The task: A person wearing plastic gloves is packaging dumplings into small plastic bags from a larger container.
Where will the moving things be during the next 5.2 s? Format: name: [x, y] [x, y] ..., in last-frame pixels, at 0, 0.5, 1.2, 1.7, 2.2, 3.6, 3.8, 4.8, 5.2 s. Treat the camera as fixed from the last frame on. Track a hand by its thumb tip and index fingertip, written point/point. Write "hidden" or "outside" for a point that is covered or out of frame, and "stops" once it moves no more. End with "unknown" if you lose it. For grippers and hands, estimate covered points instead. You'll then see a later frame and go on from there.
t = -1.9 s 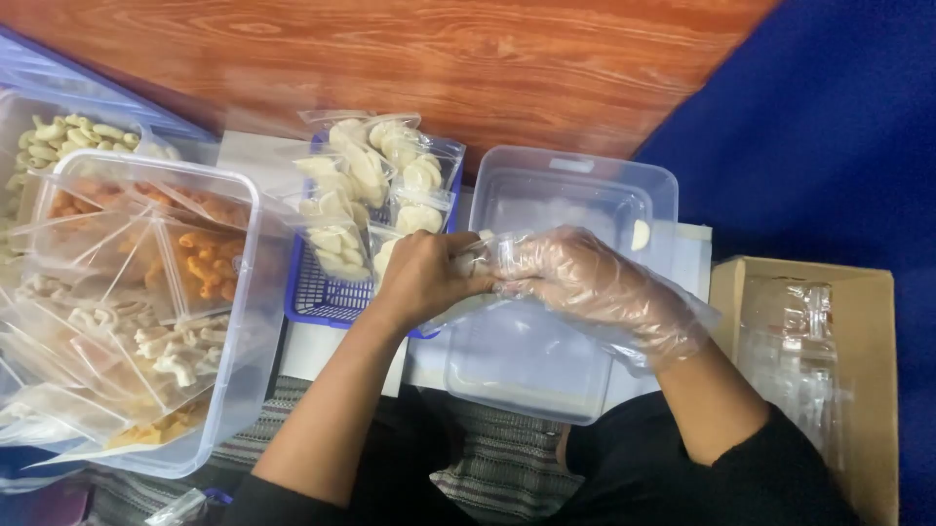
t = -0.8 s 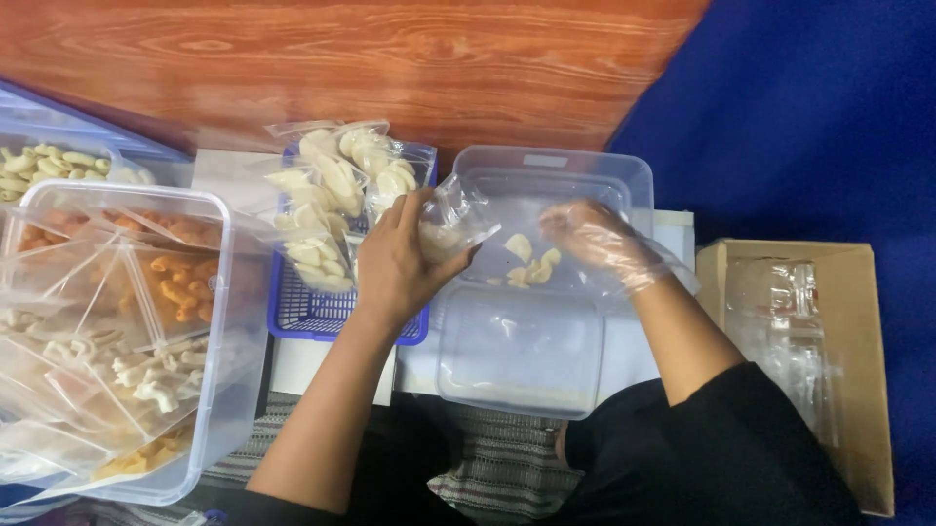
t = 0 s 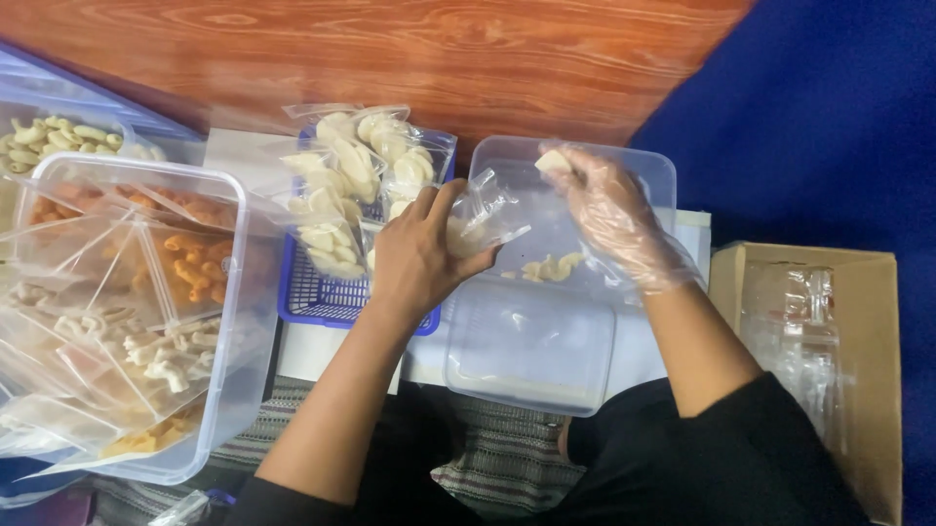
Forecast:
small clear zip bag of pale slices: [480, 219] [499, 220] [501, 228] [503, 230] [499, 225] [501, 225] [502, 221] [507, 223] [514, 230]
pale dumpling slice: hidden hidden hidden hidden hidden hidden hidden [560, 185] [514, 218]
left hand: [501, 250]/[463, 186] [524, 249]/[493, 182] [527, 252]/[493, 191] [530, 256]/[494, 191] [526, 252]/[487, 191] [521, 256]/[479, 204] [518, 256]/[479, 204] [523, 252]/[485, 201] [532, 258]/[496, 204]
right hand: [548, 173]/[545, 157] [509, 208]/[517, 201] [521, 221]/[514, 214] [552, 225]/[529, 213] [564, 226]/[528, 204] [540, 282]/[544, 267] [543, 281]/[545, 267] [570, 199]/[567, 173] [531, 228]/[525, 201]

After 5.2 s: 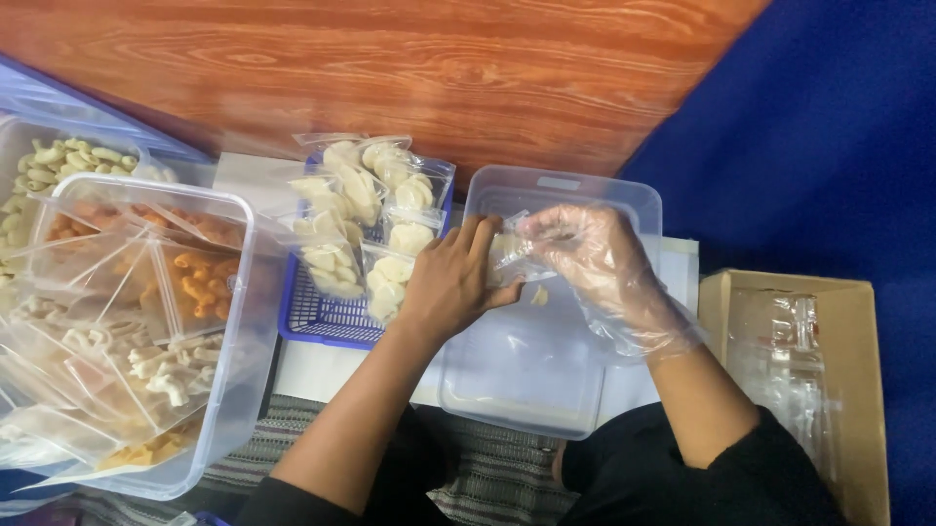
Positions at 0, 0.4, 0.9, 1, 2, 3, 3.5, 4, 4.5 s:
pale half-round dumpling slice: [630, 249] [630, 249] [630, 249] [630, 249] hidden hidden [537, 232] [510, 251] hidden
left hand: [527, 281]/[495, 229] [527, 287]/[499, 234] [519, 287]/[494, 238] [521, 290]/[493, 236] [518, 280]/[479, 237] [515, 285]/[479, 250] [525, 284]/[486, 237] [523, 285]/[490, 236] [522, 283]/[492, 233]
right hand: [526, 252]/[521, 227] [519, 263]/[508, 245] [526, 267]/[515, 254] [527, 265]/[512, 254] [597, 236]/[595, 229] [533, 294]/[537, 283] [535, 234]/[541, 216] [515, 251]/[521, 240] [521, 265]/[519, 249]

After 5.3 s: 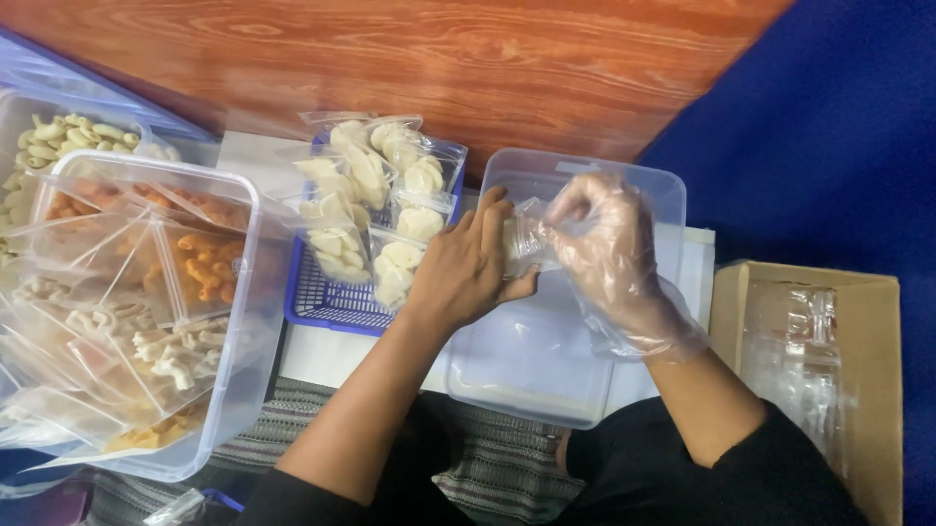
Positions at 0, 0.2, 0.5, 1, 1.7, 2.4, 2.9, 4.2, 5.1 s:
small clear zip bag of pale slices: [524, 241] [533, 250] [538, 260] [525, 289] [519, 275] [480, 239] [481, 242] [498, 268] [497, 268]
left hand: [540, 269]/[504, 210] [550, 279]/[514, 213] [555, 293]/[523, 221] [537, 317]/[532, 273] [534, 292]/[500, 286] [493, 252]/[451, 255] [494, 259]/[456, 259] [515, 290]/[484, 274] [514, 284]/[490, 263]
right hand: [526, 227]/[537, 212] [529, 249]/[525, 209] [548, 252]/[541, 235] [543, 265]/[534, 253] [542, 224]/[539, 216] [523, 279]/[529, 258] [533, 240]/[526, 224] [576, 229]/[544, 229] [526, 262]/[526, 252]

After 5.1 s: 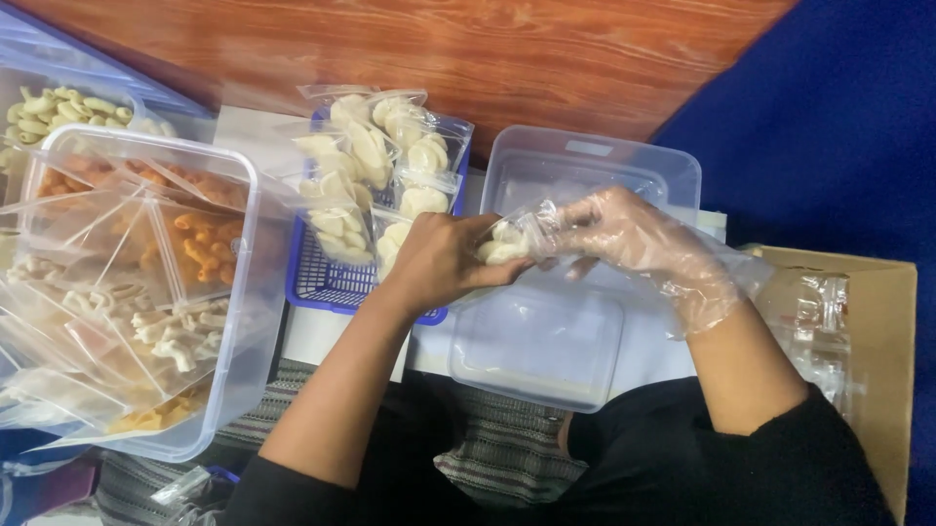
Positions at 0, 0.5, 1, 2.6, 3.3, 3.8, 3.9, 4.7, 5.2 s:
small clear zip bag of pale slices: [506, 248] [509, 255] [510, 251] [479, 221] [484, 225] [496, 239] [495, 237] [498, 246] [501, 250]
small pale dumpling piece: hidden hidden hidden hidden [542, 200] [532, 213] [528, 214] hidden hidden
left hand: [524, 265]/[498, 244] [533, 273]/[508, 248] [532, 269]/[507, 246] [493, 233]/[455, 221] [500, 239]/[467, 221] [513, 253]/[482, 234] [514, 255]/[485, 233] [517, 265]/[493, 239] [522, 266]/[491, 248]
right hand: [537, 242]/[536, 233] [536, 247]/[545, 238] [551, 238]/[546, 233] [509, 250]/[511, 231] [547, 202]/[542, 190] [549, 218]/[543, 201] [547, 222]/[544, 208] [537, 230]/[542, 226] [534, 230]/[527, 226]

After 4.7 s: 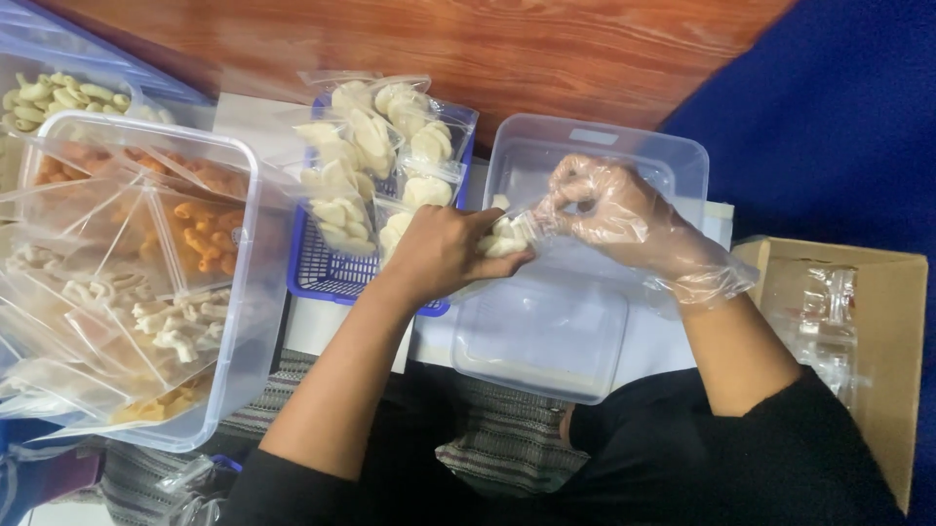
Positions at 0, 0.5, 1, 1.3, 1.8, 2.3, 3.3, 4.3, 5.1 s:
small clear zip bag of pale slices: [503, 240] [506, 244] [500, 220] [481, 211] [479, 215] [489, 224] [500, 239] [495, 235] [499, 246]
left hand: [522, 259]/[498, 233] [528, 260]/[496, 242] [518, 239]/[488, 224] [500, 227]/[465, 218] [494, 230]/[456, 222] [502, 238]/[465, 230] [513, 256]/[492, 228] [518, 248]/[495, 216] [522, 251]/[500, 220]
right hand: [544, 224]/[549, 220] [540, 224]/[533, 220] [547, 178]/[524, 176] [544, 181]/[540, 186] [488, 258]/[516, 224] [529, 215]/[544, 222] [564, 232]/[561, 227] [535, 221]/[529, 213] [539, 218]/[534, 211]

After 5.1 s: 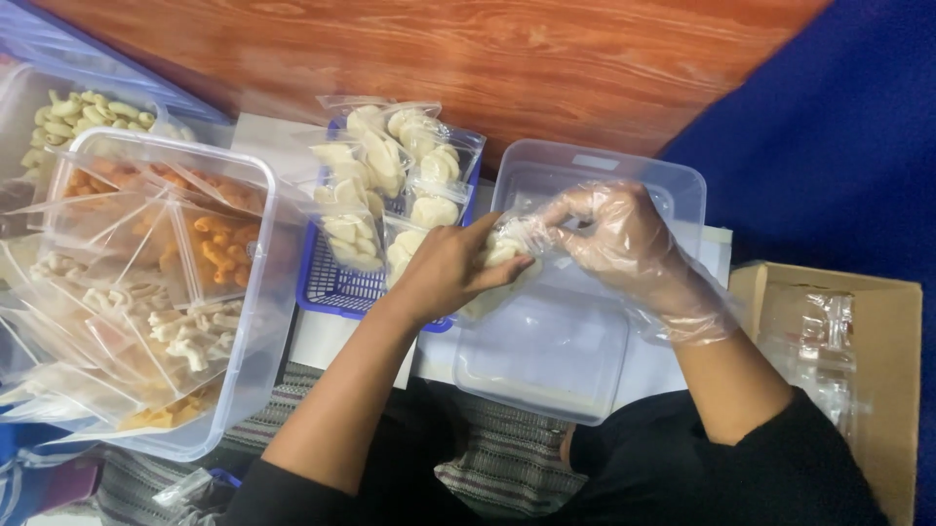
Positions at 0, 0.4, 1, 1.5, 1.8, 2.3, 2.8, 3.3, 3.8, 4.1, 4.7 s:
small clear zip bag of pale slices: [503, 260] [503, 260] [514, 260] [517, 262] [509, 259] [514, 254] [520, 256] [523, 282] [528, 282] [516, 284] [522, 261]
left hand: [526, 265]/[504, 236] [524, 268]/[505, 233] [530, 272]/[514, 238] [529, 274]/[515, 239] [526, 270]/[510, 231] [527, 269]/[513, 233] [536, 266]/[518, 230] [543, 272]/[522, 246] [533, 250]/[535, 261] [517, 234]/[526, 253] [500, 209]/[520, 218]
right hand: [542, 234]/[537, 228] [550, 240]/[539, 235] [551, 250]/[542, 244] [561, 252]/[559, 244] [545, 251]/[543, 249] [542, 250]/[539, 241] [540, 237]/[558, 214] [534, 246]/[534, 234] [529, 245]/[512, 223] [601, 197]/[620, 140] [541, 225]/[542, 174]

